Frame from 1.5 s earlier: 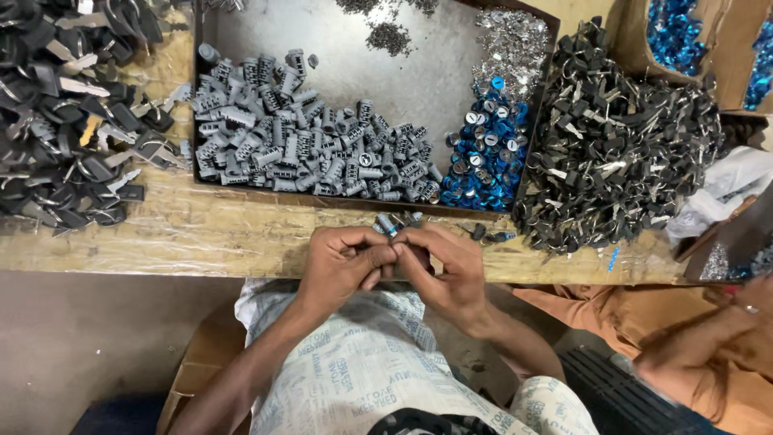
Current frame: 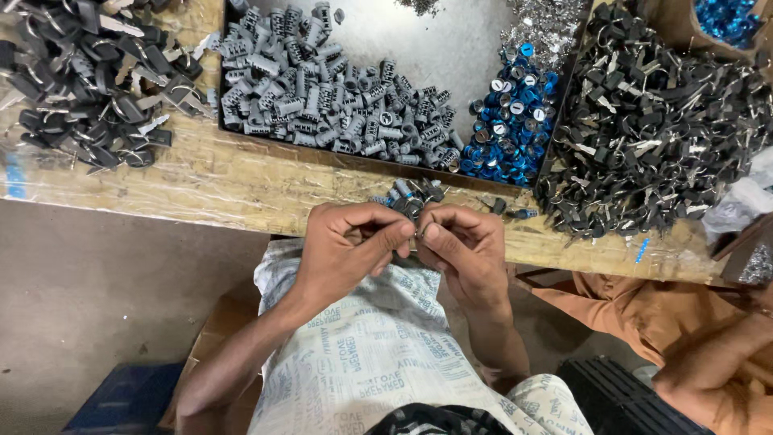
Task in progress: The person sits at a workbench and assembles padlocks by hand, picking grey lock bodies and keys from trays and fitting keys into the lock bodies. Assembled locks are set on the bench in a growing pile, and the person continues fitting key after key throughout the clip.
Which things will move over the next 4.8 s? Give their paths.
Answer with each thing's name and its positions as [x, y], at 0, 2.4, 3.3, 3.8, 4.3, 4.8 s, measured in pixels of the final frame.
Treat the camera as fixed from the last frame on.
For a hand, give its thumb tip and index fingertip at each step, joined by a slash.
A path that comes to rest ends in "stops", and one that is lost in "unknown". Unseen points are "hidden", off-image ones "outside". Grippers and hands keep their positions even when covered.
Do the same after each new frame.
tiny metal shutter plate: [414, 236] hidden [407, 256] [393, 240] hidden hidden
left hand: [406, 227]/[409, 233] [357, 163]/[358, 169] [393, 255]/[404, 254] [390, 241]/[397, 240] [349, 190]/[354, 191] [349, 178]/[361, 190]
right hand: [431, 227]/[421, 232] outside [406, 259]/[420, 260] [397, 249]/[402, 241] unknown

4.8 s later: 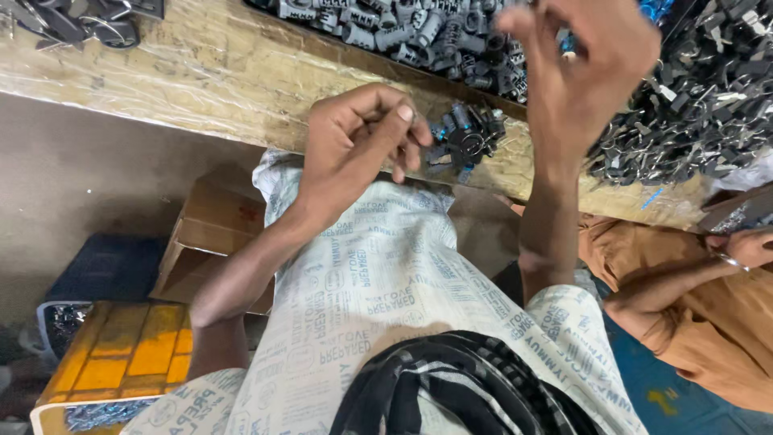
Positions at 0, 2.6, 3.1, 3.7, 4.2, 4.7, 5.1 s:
bunch of black keys with lock cylinders: [466, 137] [466, 137] [466, 137] [466, 137] [456, 166] [452, 166] [449, 164]
grey lock cylinder: [507, 21] [396, 95] [459, 201] [434, 182] [413, 166] [423, 166] hidden
blue lock cap: hidden hidden [465, 196] [441, 180] [421, 166] [429, 166] [430, 155]
left hand: [406, 110]/[417, 127] [400, 94]/[396, 92] [456, 208]/[451, 202] [441, 230]/[443, 226] [422, 175]/[423, 157] [419, 159]/[439, 150] [430, 156]/[429, 158]

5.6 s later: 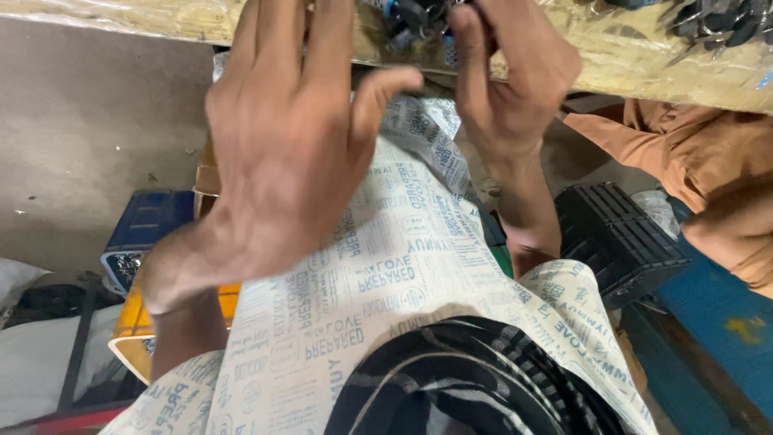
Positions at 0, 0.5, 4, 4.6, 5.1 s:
bunch of black keys with lock cylinders: [423, 19] outside stops
left hand: [416, 86]/[373, 14] [641, 412]/[658, 340] outside outside [405, 15]/[404, 19]
right hand: [471, 4]/outside outside unknown

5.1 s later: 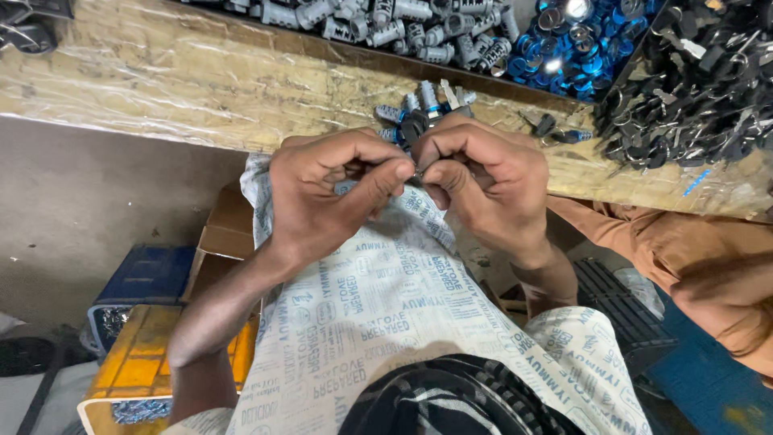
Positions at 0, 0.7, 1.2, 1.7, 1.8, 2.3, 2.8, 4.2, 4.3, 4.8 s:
grey lock cylinder: hidden hidden hidden hidden hidden hidden hidden hidden [458, 51] [422, 171]
tiny metal shutter plate: [415, 173] hidden hidden hidden hidden [416, 173] [417, 186] [360, 113] hidden hidden
left hand: [404, 166]/[403, 167] [376, 128]/[377, 136] [331, 64]/[326, 62] [299, 85]/[314, 92] [327, 105]/[345, 116] [403, 168]/[414, 174] [403, 182]/[413, 179] [349, 112]/[362, 126] [354, 123]/[371, 141] [402, 156]/[405, 167]
right hand: [425, 160]/[425, 164] [451, 46]/[446, 41] unknown

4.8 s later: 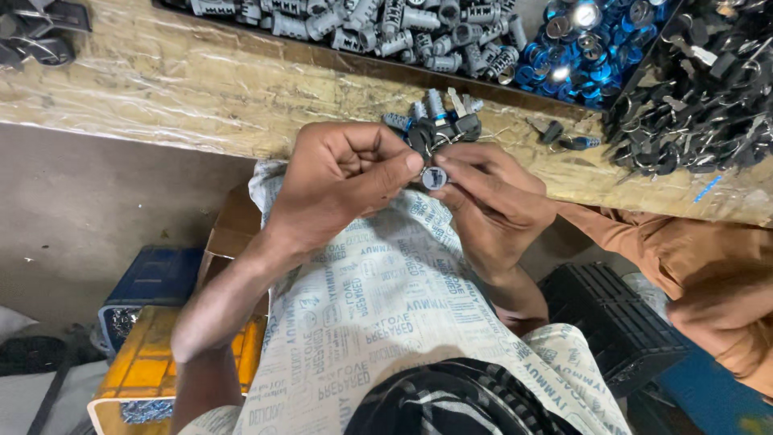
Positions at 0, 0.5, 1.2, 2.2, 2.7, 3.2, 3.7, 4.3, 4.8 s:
grey lock cylinder: [434, 178] [437, 186] [422, 200] [345, 107] [341, 94] [374, 157] [406, 228] [430, 194] [381, 107]
blue lock cap: hidden hidden hidden hidden hidden [471, 106] [413, 229] [434, 191] [388, 103]
left hand: [413, 163]/[417, 173] [428, 172]/[420, 186] [401, 191]/[386, 200] [342, 105]/[336, 99] [345, 95]/[334, 87] [378, 154]/[374, 143] [412, 232]/[405, 221] [442, 200]/[446, 185] [400, 114]/[392, 92]
right hand: [430, 186]/[444, 158] [452, 183]/[435, 167] [436, 195]/[424, 183] outside outside [485, 115]/[485, 115] [414, 237]/[421, 218] [427, 204]/[444, 195] [438, 142]/[458, 125]

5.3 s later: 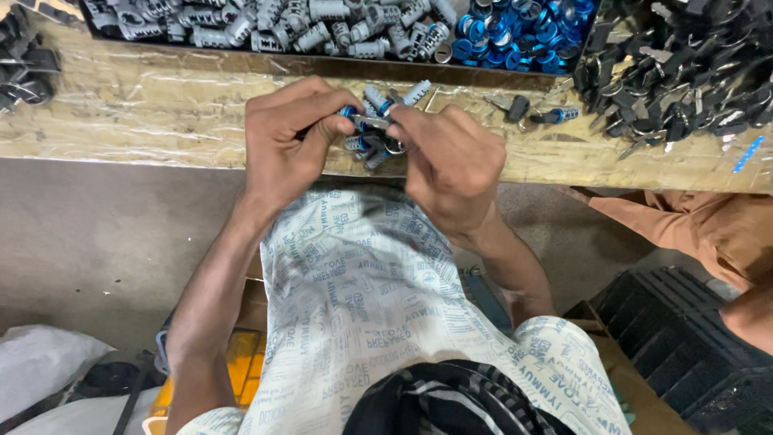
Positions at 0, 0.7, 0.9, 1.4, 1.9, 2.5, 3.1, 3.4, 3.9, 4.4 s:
bunch of black keys with lock cylinders: [384, 126] [367, 120] [363, 109] stops
tiny metal shutter plate: hidden hidden hidden hidden hidden [316, 138] [312, 117] [315, 125] [345, 129] [382, 135]
left hand: [355, 115]/[356, 98] [336, 117]/[357, 92] [323, 119]/[328, 89] [297, 101]/[306, 85] [279, 106]/[288, 88] [309, 143]/[318, 130] [301, 112]/[306, 111] [307, 120]/[308, 122] [305, 98]/[307, 102] [366, 134]/[366, 128]
right hand: [400, 131]/[396, 111] [416, 67]/[394, 38] unknown

